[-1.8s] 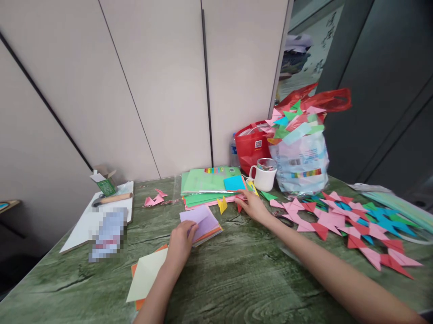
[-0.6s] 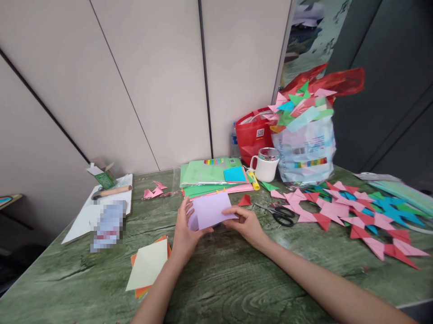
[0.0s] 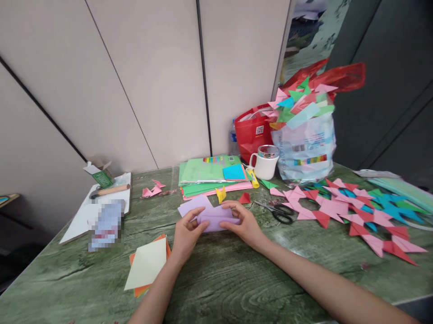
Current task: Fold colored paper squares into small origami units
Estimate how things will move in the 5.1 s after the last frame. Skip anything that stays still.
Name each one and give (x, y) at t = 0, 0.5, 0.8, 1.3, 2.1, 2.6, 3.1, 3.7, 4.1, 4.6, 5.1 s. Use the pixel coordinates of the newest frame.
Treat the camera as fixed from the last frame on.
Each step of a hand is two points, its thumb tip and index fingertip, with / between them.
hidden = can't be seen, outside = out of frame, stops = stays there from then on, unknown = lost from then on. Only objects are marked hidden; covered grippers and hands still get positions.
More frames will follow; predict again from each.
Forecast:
left hand: (209, 222)/(205, 208) (218, 235)/(210, 209) (210, 224)/(204, 209) (210, 224)/(197, 199) (207, 219)/(207, 215) (205, 218)/(205, 213) (205, 217)/(204, 213) (209, 220)/(209, 215) (215, 225)/(210, 211) (221, 228)/(218, 224) (216, 225)/(215, 221)
right hand: (221, 225)/(222, 210) (220, 225)/(222, 213) (219, 234)/(219, 211) (220, 228)/(219, 212) (221, 223)/(220, 214) (221, 224)/(220, 216) (222, 221)/(220, 215) (222, 219)/(221, 218) (225, 215)/(225, 219) stops

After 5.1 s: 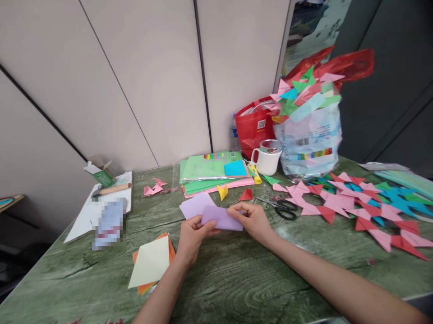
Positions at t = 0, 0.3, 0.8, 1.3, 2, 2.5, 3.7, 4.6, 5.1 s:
lilac paper square: (222, 219) (222, 218) (222, 219) (225, 222) (224, 216) (218, 212) stops
left hand: (218, 222)/(217, 219) (217, 221)/(217, 221) (214, 222)/(201, 195) (216, 225)/(222, 215) (213, 222)/(217, 211) (209, 218)/(209, 207) (213, 222)/(209, 205) (212, 219)/(209, 203) (207, 216)/(192, 193)
right hand: (229, 211)/(229, 214) (229, 210)/(229, 214) (228, 212)/(227, 216) (227, 214)/(226, 217) (223, 227)/(222, 217) (228, 220)/(226, 214) (227, 219)/(225, 215) (227, 220)/(224, 210) (233, 202)/(228, 202)

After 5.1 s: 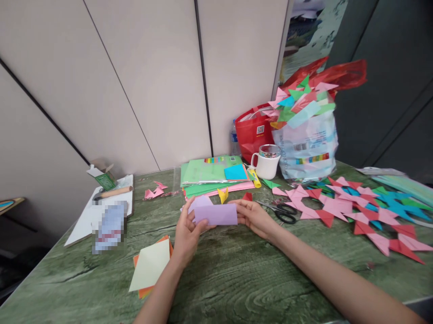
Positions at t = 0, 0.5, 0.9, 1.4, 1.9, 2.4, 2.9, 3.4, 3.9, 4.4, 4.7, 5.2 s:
lilac paper square: (216, 215) (228, 230) (219, 220) (224, 226) (227, 229) (221, 230) (214, 230) (222, 220) (220, 220) (221, 224) (221, 224) (224, 227)
left hand: (208, 219)/(193, 196) (216, 228)/(210, 208) (222, 229)/(217, 210) (217, 225)/(216, 211) (214, 223)/(213, 211) (220, 228)/(220, 225) (212, 227)/(211, 217) (217, 239)/(216, 209) (220, 227)/(217, 220) (219, 228)/(219, 220) (217, 226)/(218, 219) (220, 227)/(221, 221)
right hand: (234, 205)/(228, 205) (234, 230)/(216, 222) (221, 245)/(217, 209) (222, 229)/(218, 212) (227, 218)/(223, 213) (224, 222)/(221, 216) (227, 237)/(218, 230) (226, 220)/(226, 220) (224, 228)/(225, 214) (226, 222)/(227, 210) (226, 223)/(228, 213) (224, 223)/(224, 219)

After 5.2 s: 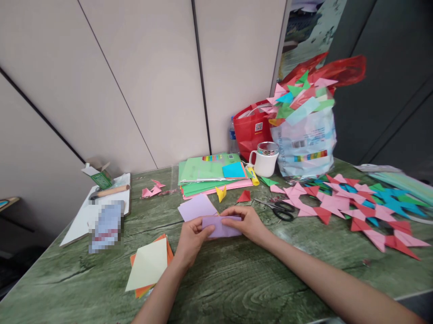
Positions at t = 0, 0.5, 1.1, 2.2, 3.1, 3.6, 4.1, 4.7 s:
left hand: (217, 226)/(218, 220) (213, 221)/(214, 215) (209, 219)/(209, 213) (211, 221)/(214, 218) (222, 228)/(220, 226) (216, 223)/(217, 226) (219, 231)/(224, 222) (212, 224)/(216, 215)
right hand: (221, 222)/(221, 218) (222, 221)/(221, 218) (223, 219)/(224, 213) (222, 221)/(219, 220) (224, 217)/(223, 219) (225, 214)/(225, 217) (223, 220)/(223, 224) (223, 232)/(223, 213)

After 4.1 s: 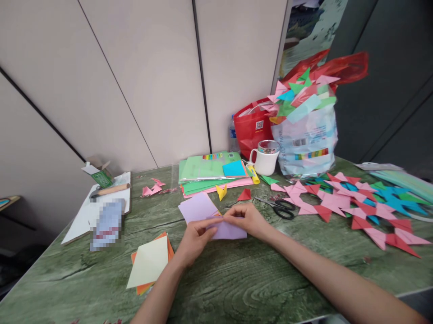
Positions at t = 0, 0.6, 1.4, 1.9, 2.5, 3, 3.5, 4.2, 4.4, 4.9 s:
lilac paper square: (227, 229) (223, 218) (218, 214) (225, 217) (218, 214) (217, 213) (211, 211) (212, 213) (214, 211) (216, 214)
left hand: (219, 229)/(225, 220) (212, 222)/(217, 213) (209, 219)/(208, 209) (215, 222)/(218, 213) (211, 220)/(211, 210) (215, 224)/(211, 208) (210, 221)/(207, 208) (211, 222)/(209, 217) (214, 223)/(210, 223) (212, 224)/(220, 217)
right hand: (223, 219)/(224, 222) (224, 230)/(223, 211) (227, 221)/(230, 214) (219, 231)/(223, 203) (223, 223)/(224, 208) (224, 220)/(225, 207) (230, 201)/(229, 203) (224, 226)/(222, 220) (224, 228)/(226, 219) (223, 223)/(226, 215)

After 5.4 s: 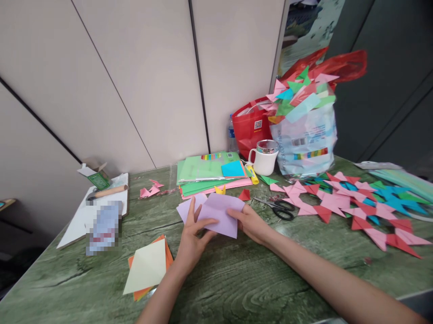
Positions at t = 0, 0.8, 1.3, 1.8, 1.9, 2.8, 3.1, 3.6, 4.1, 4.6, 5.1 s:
lilac paper square: (220, 214) (213, 208) (207, 208) (208, 209) (209, 210) (210, 212) (210, 212) (210, 212) (210, 212) (206, 210) (208, 209)
left hand: (216, 232)/(218, 223) (216, 228)/(218, 226) (210, 219)/(177, 199) (215, 224)/(212, 215) (214, 223)/(212, 215) (216, 224)/(214, 218) (216, 225)/(214, 217) (217, 225)/(215, 221) (216, 224)/(211, 214) (212, 223)/(206, 209) (216, 225)/(209, 208)
right hand: (226, 210)/(221, 206) (224, 216)/(225, 212) (223, 218)/(223, 220) (219, 227)/(224, 217) (219, 227)/(223, 219) (219, 225)/(217, 223) (218, 225)/(216, 223) (218, 229)/(221, 222) (220, 226)/(225, 217) (222, 227)/(217, 225) (219, 225)/(215, 223)

